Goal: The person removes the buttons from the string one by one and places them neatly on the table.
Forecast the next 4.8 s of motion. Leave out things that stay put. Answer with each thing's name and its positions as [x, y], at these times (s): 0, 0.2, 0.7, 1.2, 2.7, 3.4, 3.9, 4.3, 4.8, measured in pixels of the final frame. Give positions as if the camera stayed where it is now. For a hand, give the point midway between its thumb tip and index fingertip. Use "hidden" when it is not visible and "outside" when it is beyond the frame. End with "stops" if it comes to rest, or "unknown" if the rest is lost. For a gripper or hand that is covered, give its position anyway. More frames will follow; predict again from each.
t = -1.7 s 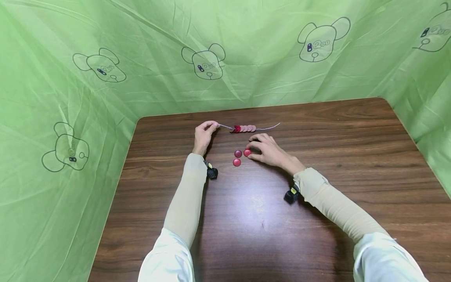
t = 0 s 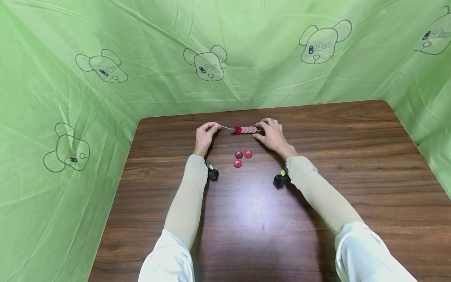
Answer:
light pink button: [254, 130] [254, 130] [256, 129] [260, 131] [276, 128] [283, 126] stops
right hand: [254, 130] [253, 130] [255, 130] [260, 131] [277, 128] [284, 126] stops

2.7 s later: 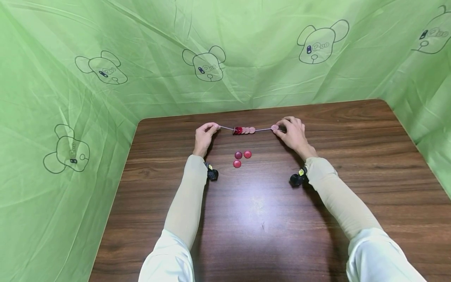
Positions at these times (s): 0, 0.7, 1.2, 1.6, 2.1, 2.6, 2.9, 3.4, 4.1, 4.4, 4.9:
light pink button: [275, 128] [282, 126] [285, 126] [287, 125] [285, 125] [272, 129] [263, 136] [254, 147] [247, 161] stops
right hand: [276, 128] [283, 126] [287, 126] [289, 125] [286, 125] [273, 129] [264, 136] [254, 148] [247, 161] stops

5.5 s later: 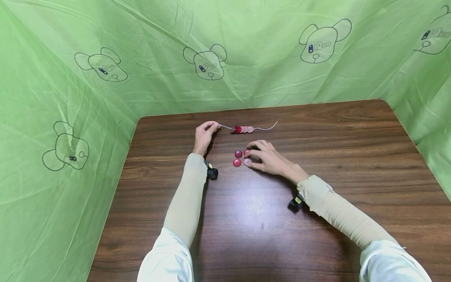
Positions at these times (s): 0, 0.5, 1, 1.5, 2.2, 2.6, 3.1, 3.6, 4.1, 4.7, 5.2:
light pink button: [251, 129] [251, 129] [251, 129] [250, 130] [253, 130] [256, 130] [263, 129] [269, 128] [273, 127] [278, 127] [283, 126]
right hand: [246, 161] [250, 140] [252, 132] [251, 129] [253, 129] [257, 130] [263, 129] [269, 128] [274, 127] [279, 126] [284, 125]

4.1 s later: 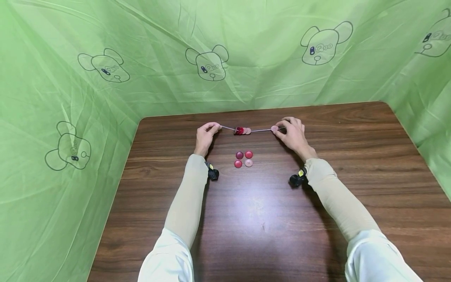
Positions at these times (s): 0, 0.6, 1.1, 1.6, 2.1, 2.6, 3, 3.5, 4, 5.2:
light pink button: [274, 128] [279, 128] [284, 127] [287, 126] [292, 126] [291, 126] [281, 129] [267, 137] [261, 145] [257, 152]
right hand: [275, 128] [280, 127] [285, 126] [289, 126] [293, 125] [292, 126] [282, 130] [268, 138] [261, 146] [256, 150]

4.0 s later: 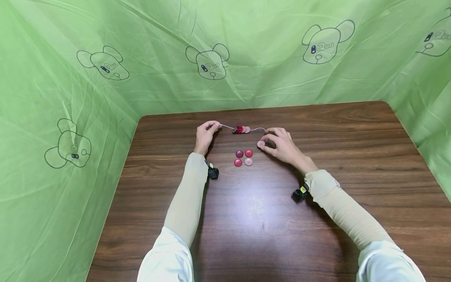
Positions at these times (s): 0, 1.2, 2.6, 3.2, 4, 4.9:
light pink button: [247, 129] [247, 129] [247, 129] [251, 128] [264, 126] [280, 124]
right hand: [261, 145] [256, 149] [246, 130] [250, 128] [264, 126] [281, 123]

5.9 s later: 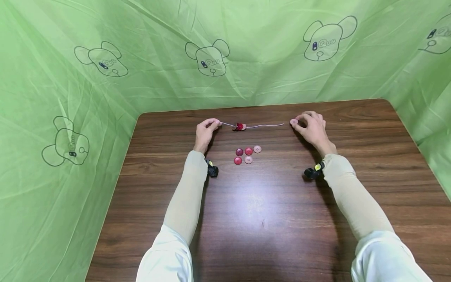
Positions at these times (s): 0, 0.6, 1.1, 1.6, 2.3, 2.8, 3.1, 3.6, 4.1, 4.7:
light pink button: [294, 122] [301, 121] [298, 123] [288, 129] [276, 139] [269, 145] [266, 148] [261, 155] [258, 159] [258, 160]
right hand: [296, 122] [303, 120] [299, 123] [290, 129] [277, 139] [270, 146] [266, 149] [261, 155] [258, 160] [258, 160]

